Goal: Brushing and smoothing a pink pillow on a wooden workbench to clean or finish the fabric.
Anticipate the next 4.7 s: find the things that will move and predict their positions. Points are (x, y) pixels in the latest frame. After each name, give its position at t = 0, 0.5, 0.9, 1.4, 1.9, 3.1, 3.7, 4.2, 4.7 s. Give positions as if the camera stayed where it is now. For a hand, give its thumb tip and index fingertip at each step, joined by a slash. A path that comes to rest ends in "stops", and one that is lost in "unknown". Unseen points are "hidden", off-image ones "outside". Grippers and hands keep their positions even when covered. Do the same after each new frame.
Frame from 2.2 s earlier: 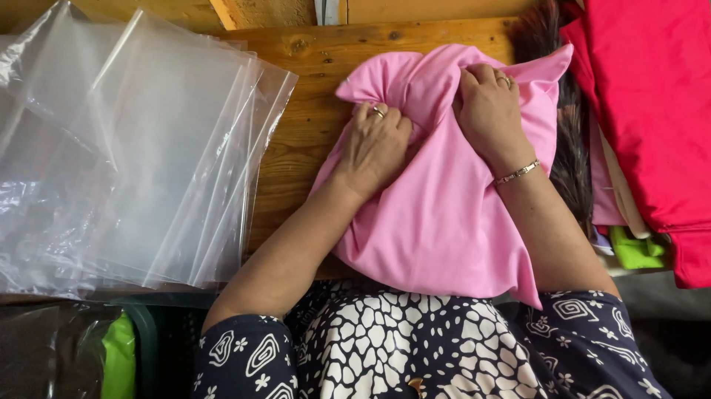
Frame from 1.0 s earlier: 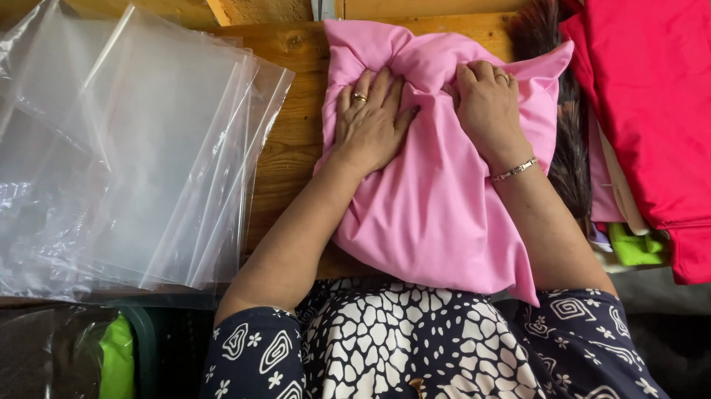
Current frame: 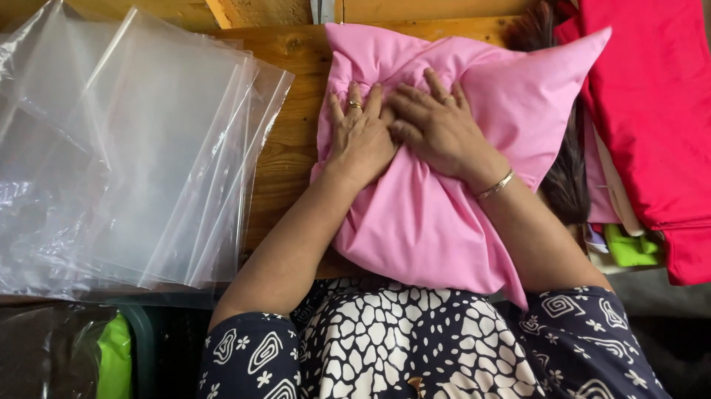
pink pillow: (439, 161) (431, 163) (421, 154) (410, 142) (416, 144) (415, 144) (414, 144) (411, 143) (407, 153)
left hand: (411, 128)/(401, 92) (413, 130)/(392, 96) (349, 104)/(338, 97) (419, 135)/(401, 84) (421, 138)/(401, 96) (424, 145)/(407, 87) (423, 140)/(401, 94) (422, 139)/(403, 91) (424, 147)/(389, 78)
right hand: (397, 121)/(397, 87) (408, 120)/(411, 95) (475, 100)/(520, 59) (483, 68)/(492, 41) (432, 84)/(448, 50) (464, 88)/(473, 59) (449, 85)/(459, 53) (436, 89)/(439, 67) (422, 109)/(412, 89)

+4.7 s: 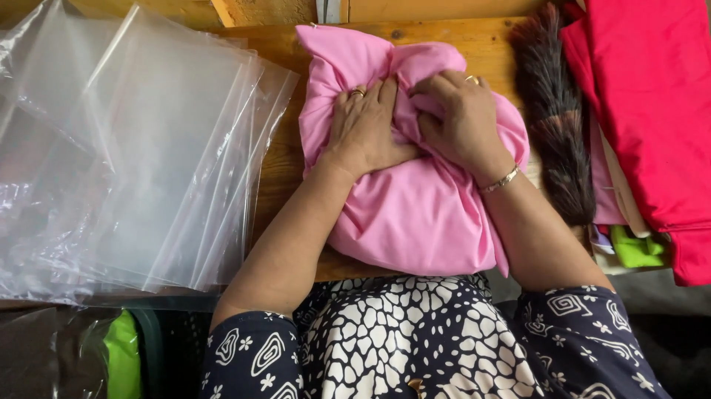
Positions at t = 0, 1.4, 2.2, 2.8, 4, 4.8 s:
pink pillow: (413, 153) (415, 152) (415, 149) (417, 146) (423, 106) (424, 108)
left hand: (431, 147)/(394, 77) (434, 142)/(403, 84) (436, 137)/(399, 69) (402, 114)/(390, 93) (426, 134)/(401, 74) (415, 142)/(396, 84)
right hand: (428, 109)/(419, 89) (446, 86)/(451, 76) (462, 77)/(469, 80) (459, 99)/(489, 59) (449, 83)/(467, 80) (415, 117)/(442, 121)

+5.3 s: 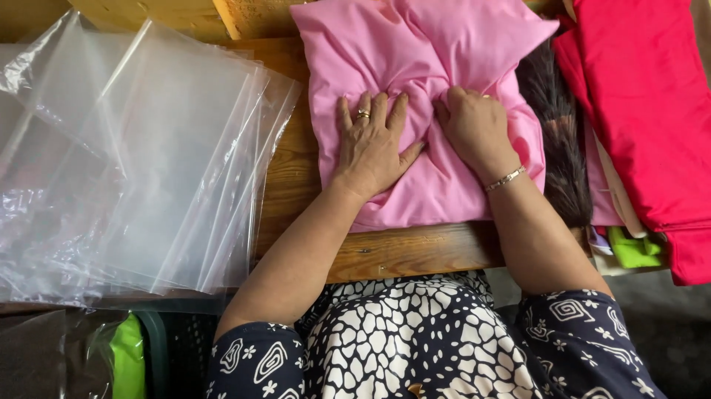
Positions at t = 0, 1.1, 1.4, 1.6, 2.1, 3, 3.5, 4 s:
pink pillow: (424, 116) (423, 132) (422, 137) (422, 141) (417, 137) (422, 141) (436, 127) (439, 132)
left hand: (420, 146)/(403, 95) (409, 120)/(398, 115) (413, 128)/(399, 95) (405, 131)/(393, 97) (417, 121)/(371, 60) (404, 128)/(386, 96) (412, 120)/(384, 65) (375, 113)/(381, 97)
right hand: (434, 108)/(456, 110) (433, 114)/(451, 96) (437, 104)/(442, 103) (411, 122)/(423, 130) (424, 118)/(436, 90) (390, 142)/(384, 111) (480, 64)/(502, 32) (477, 84)/(490, 56)

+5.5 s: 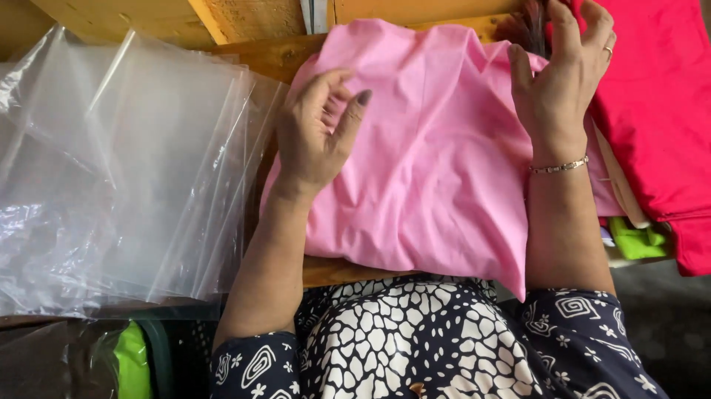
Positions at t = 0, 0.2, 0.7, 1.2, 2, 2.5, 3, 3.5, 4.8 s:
pink pillow: (411, 150) (402, 146) (406, 152) (388, 157) (357, 125) (415, 144) (385, 159) (395, 162) (416, 174)
dark feather duster: (528, 28) (528, 28) (528, 28) (528, 28) (528, 28) (528, 28) (528, 28) (528, 28) (557, 121)
left hand: (369, 106)/(363, 91) (387, 110)/(377, 67) (389, 119)/(368, 92) (377, 122)/(358, 104) (354, 106)/(347, 89) (394, 170)/(393, 155) (362, 114)/(339, 91) (394, 159)/(364, 105) (403, 213)/(358, 155)
right hand: (513, 47)/(554, 3) (471, 66)/(493, 31) (467, 71)/(483, 53) (413, 104)/(423, 101) (380, 164)/(360, 132) (529, 55)/(579, 12) (386, 150)/(374, 137) (412, 175)/(422, 121) (561, 141)/(577, 138)

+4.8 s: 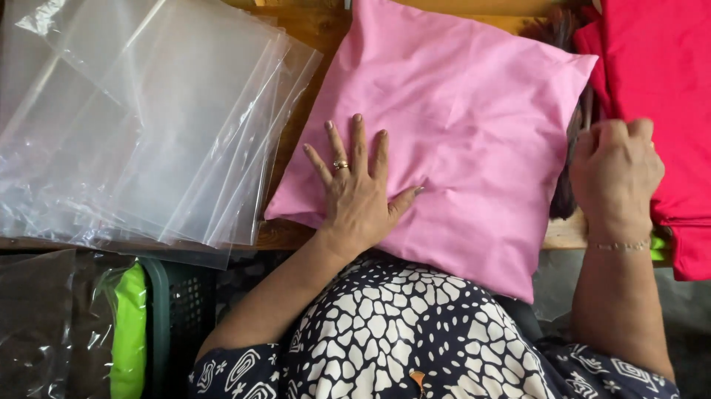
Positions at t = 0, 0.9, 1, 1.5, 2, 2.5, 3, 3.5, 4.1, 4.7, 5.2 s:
pink pillow: (439, 146) (437, 136) (438, 136) (438, 139) (438, 136) (438, 133) (434, 139) (440, 131) (402, 121) (402, 129) (406, 146)
dark feather duster: (575, 116) (405, 184) (447, 131) (403, 165) (379, 182) (381, 166) (563, 63) (477, 36) (429, 96) (520, 81) (486, 70)
left hand: (422, 182)/(384, 124) (432, 221)/(426, 170) (427, 224)/(423, 167) (428, 223)/(423, 165) (425, 214)/(418, 185) (430, 209)/(436, 165) (395, 125)/(362, 89) (387, 170)/(384, 173) (392, 163)/(364, 107) (400, 171)/(367, 122) (351, 109)/(338, 106)
right hand: (577, 136)/(592, 136) (515, 210)/(501, 182) (541, 178)/(532, 163) (500, 177)/(480, 155) (477, 175)/(458, 157) (493, 192)/(475, 165) (552, 150)/(563, 154) (561, 90)/(561, 76) (519, 164)/(502, 129) (545, 168)/(547, 149) (514, 162)/(522, 146)

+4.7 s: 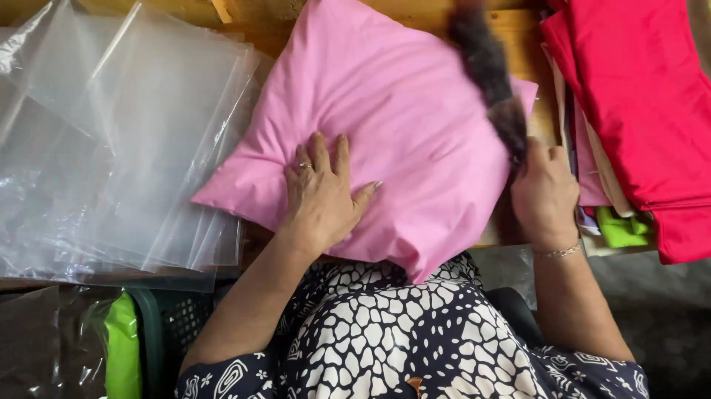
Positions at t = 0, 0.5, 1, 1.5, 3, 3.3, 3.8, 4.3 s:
pink pillow: (375, 139) (382, 155) (367, 141) (371, 133) (360, 136) (361, 135) (454, 140) (444, 134)
dark feather duster: (491, 80) (453, 73) (455, 31) (516, 103) (538, 58) (544, 82) stops
left hand: (378, 181)/(341, 134) (322, 123)/(308, 121) (354, 170)/(311, 154) (393, 186)/(369, 128) (402, 215)/(371, 136) (375, 208)/(375, 161) (420, 191)/(411, 136) (298, 158)/(283, 120)
right hand: (524, 164)/(524, 145) (491, 162)/(496, 146) (475, 75)/(486, 54) (546, 183)/(548, 155) (511, 121)/(551, 91) (465, 109)/(480, 96) (527, 165)/(588, 113) (442, 177)/(461, 124)

